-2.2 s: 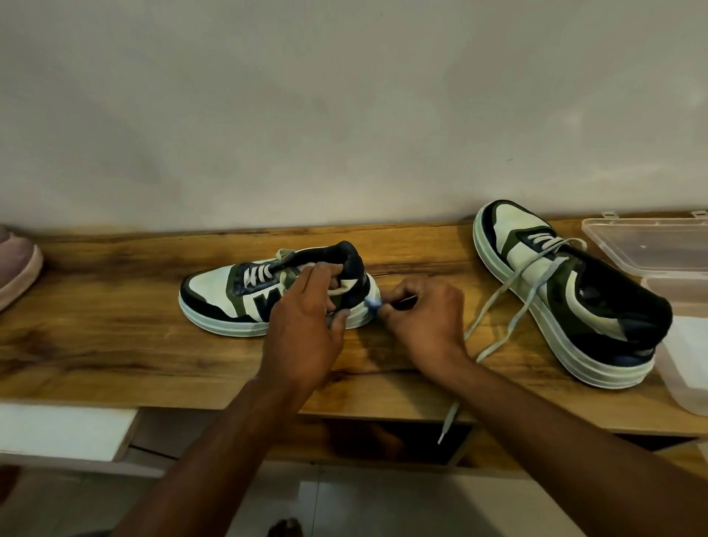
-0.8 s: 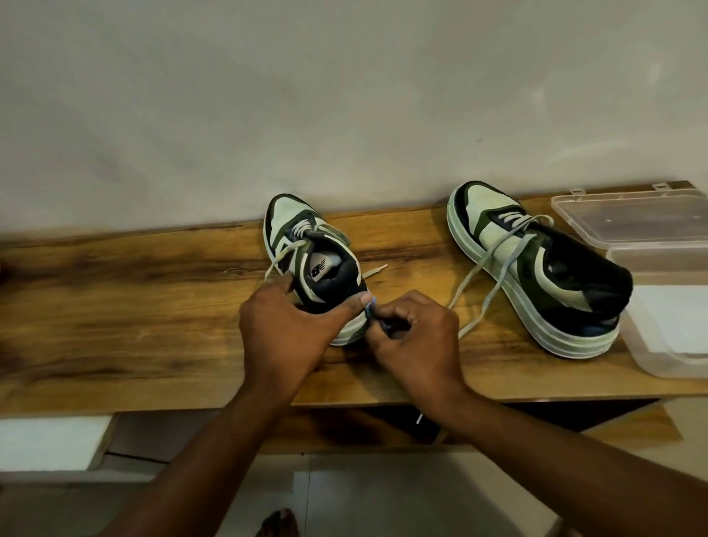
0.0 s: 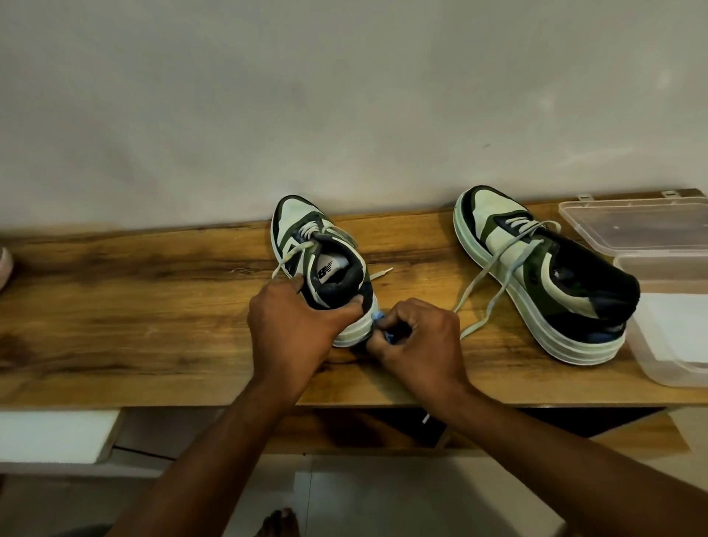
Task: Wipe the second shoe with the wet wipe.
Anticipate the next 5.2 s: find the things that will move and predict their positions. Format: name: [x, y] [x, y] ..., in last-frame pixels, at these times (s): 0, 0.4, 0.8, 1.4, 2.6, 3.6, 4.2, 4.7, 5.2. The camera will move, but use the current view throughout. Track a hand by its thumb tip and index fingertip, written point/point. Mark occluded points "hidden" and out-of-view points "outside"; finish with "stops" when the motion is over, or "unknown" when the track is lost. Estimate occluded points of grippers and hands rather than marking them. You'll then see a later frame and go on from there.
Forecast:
green, white and black sneaker: [322, 264] [322, 264] [322, 264] [320, 264] [318, 265] [322, 272] [336, 276] [345, 274] [333, 261]
blue wet wipe: [378, 318] [357, 334] [382, 316] [368, 327] [379, 307] [371, 313] [378, 289] [373, 297] [365, 288]
left hand: [361, 294]/[332, 276] [360, 294]/[333, 280] [362, 294]/[333, 276] [359, 297]/[330, 275] [358, 301]/[330, 275] [348, 313]/[322, 283] [344, 329]/[320, 279] [338, 338]/[317, 283] [336, 308]/[321, 277]
right hand: [372, 333]/[378, 330] [360, 348]/[367, 345] [379, 320]/[385, 317] [368, 330]/[374, 331] [376, 317]/[381, 317] [373, 321]/[375, 315] [383, 290]/[382, 282] [381, 308]/[377, 297] [373, 297]/[370, 280]

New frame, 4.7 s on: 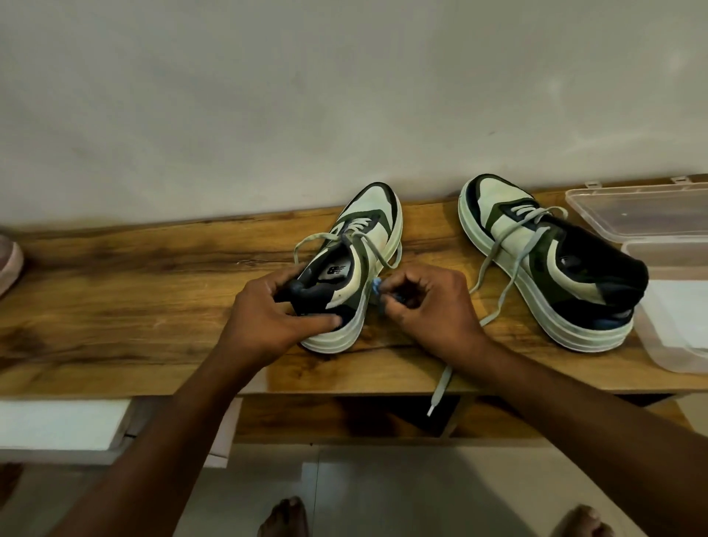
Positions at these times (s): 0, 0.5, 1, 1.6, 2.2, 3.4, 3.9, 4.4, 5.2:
green, white and black sneaker: [350, 264] [338, 250] [320, 248] [325, 258] [319, 256] [303, 246] [308, 242] [310, 239] [302, 245]
blue wet wipe: [377, 286] [369, 277] [338, 302] [340, 288] [314, 288] [302, 277] [317, 256] [298, 280] [322, 230]
left hand: [343, 326]/[322, 272] [340, 297]/[325, 267] [322, 287]/[311, 273] [317, 306]/[310, 284] [321, 309]/[306, 285] [317, 319]/[300, 267] [335, 329]/[309, 265] [329, 331]/[296, 252] [335, 334]/[307, 262]
right hand: [385, 297]/[382, 286] [378, 286]/[374, 269] [344, 326]/[338, 311] [352, 307]/[343, 288] [335, 307]/[320, 295] [325, 305]/[303, 289] [340, 267]/[320, 253] [311, 308]/[306, 285] [344, 264]/[330, 241]

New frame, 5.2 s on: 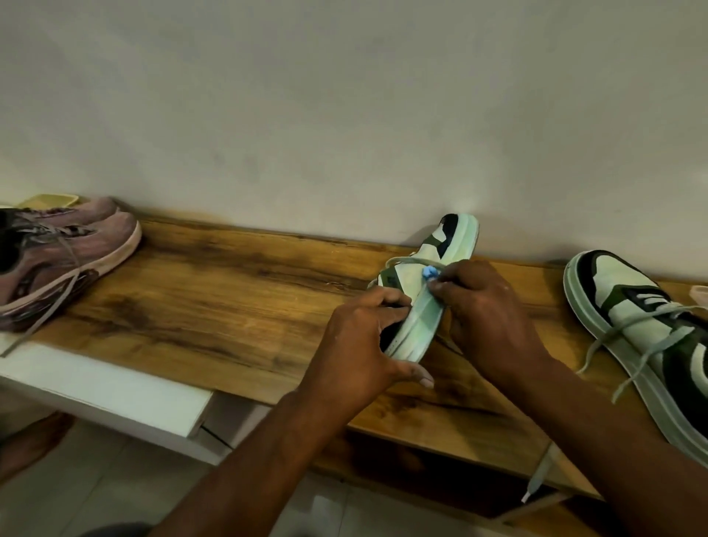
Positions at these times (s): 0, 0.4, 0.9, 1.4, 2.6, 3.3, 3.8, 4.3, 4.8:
green, white and black sneaker: [420, 288] [430, 287] [432, 284] [429, 284] [428, 276] [447, 298] [448, 308] [454, 299] [456, 297]
blue wet wipe: [430, 273] [436, 284] [433, 289] [436, 281] [416, 290] [415, 334] [507, 276] [475, 283] [456, 296]
left hand: [442, 387]/[418, 305] [451, 392]/[429, 308] [453, 394]/[432, 310] [454, 396]/[431, 311] [443, 372]/[429, 311] [414, 382]/[433, 330] [411, 392]/[424, 322] [450, 358]/[440, 328] [449, 363]/[444, 336]
right hand: [446, 312]/[436, 286] [458, 325]/[446, 297] [450, 338]/[444, 303] [449, 325]/[444, 294] [430, 329]/[422, 299] [418, 376]/[405, 351] [528, 310]/[514, 286] [490, 323]/[484, 295] [461, 355]/[461, 311]

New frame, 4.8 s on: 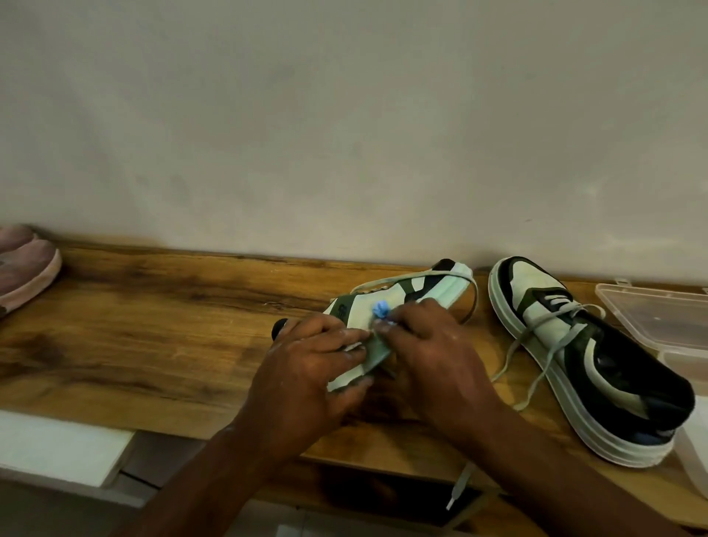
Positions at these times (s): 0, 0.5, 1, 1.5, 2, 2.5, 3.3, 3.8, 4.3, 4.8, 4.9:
green, white and black sneaker: [377, 312] [383, 323] [388, 330] [390, 331] [360, 327] [365, 321] [368, 333] [394, 330] [414, 330] [419, 333] [421, 334]
blue wet wipe: [381, 310] [448, 269] [464, 268] [457, 275] [423, 292] [416, 279] [430, 316] [436, 321] [462, 320] [467, 324] [469, 325]
left hand: [371, 378]/[369, 351] [383, 394]/[380, 361] [381, 398]/[382, 368] [384, 397]/[375, 355] [349, 378]/[360, 348] [364, 384]/[371, 331] [346, 412]/[330, 332] [403, 402]/[368, 331] [404, 415]/[394, 331] [411, 417]/[397, 330] [413, 416]/[401, 330]
right hand: [388, 368]/[386, 325] [466, 298]/[449, 278] [488, 298]/[472, 275] [477, 299]/[463, 277] [439, 322]/[422, 301] [444, 340]/[413, 284] [441, 322]/[431, 307] [435, 325]/[426, 307] [452, 318]/[440, 305] [449, 327]/[446, 319] [452, 328]/[449, 315]

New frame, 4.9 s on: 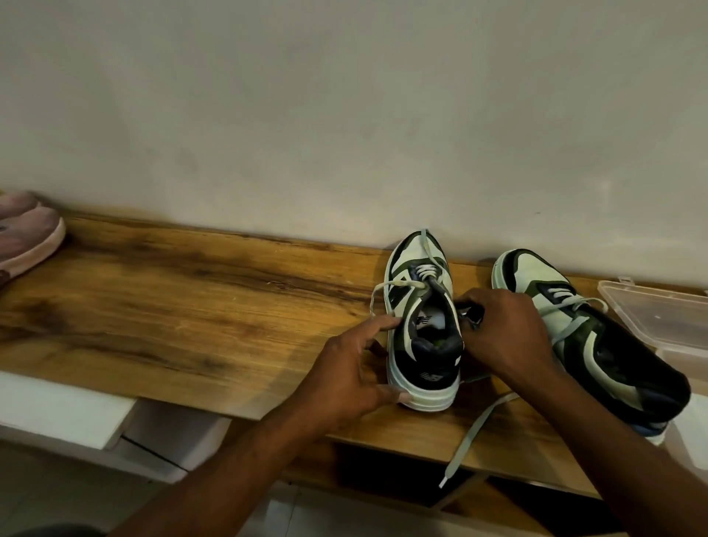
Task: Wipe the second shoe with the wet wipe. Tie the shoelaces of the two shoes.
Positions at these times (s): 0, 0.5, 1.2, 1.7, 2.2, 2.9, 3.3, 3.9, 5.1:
green, white and black sneaker: [587, 343] [587, 343] [587, 343] [587, 343] [587, 343] [587, 343] [587, 343] [587, 343] [599, 360]
blue wet wipe: [471, 313] [477, 317] [402, 267] [209, 271] outside hidden hidden hidden hidden
left hand: [412, 397]/[405, 313] [407, 376]/[412, 313] [387, 278]/[386, 256] [207, 283]/[204, 260] outside unknown
right hand: [454, 316]/[452, 303] [466, 319]/[466, 306] [418, 276]/[415, 258] [226, 279]/[217, 265] outside unknown

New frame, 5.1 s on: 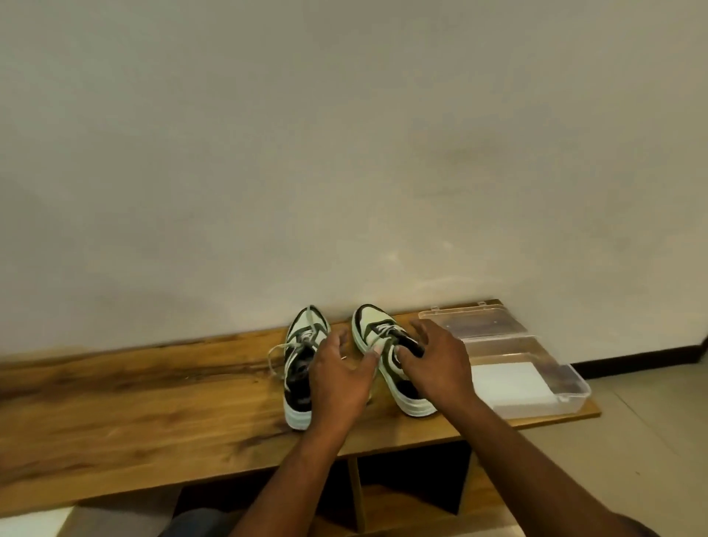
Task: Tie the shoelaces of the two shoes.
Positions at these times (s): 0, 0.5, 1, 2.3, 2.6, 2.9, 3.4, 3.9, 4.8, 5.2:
green, white and black sneaker: [393, 359] [394, 367] [398, 368] [395, 382] stops
left hand: [378, 343]/[346, 322] [405, 349]/[374, 325] [399, 355]/[369, 331] [380, 354]/[368, 335] [380, 350]/[372, 357] [381, 348]/[378, 341] [381, 344]/[376, 340] [386, 331]/[365, 312] [380, 296]/[353, 276] [378, 283]/[350, 263]
right hand: [398, 346]/[410, 327] [408, 329]/[425, 317] [405, 335]/[414, 330] [398, 355]/[399, 342] [389, 347]/[391, 341] [388, 342]/[390, 343] [391, 330]/[389, 337] [386, 333]/[387, 327] [382, 307]/[385, 297] [379, 293]/[382, 278]

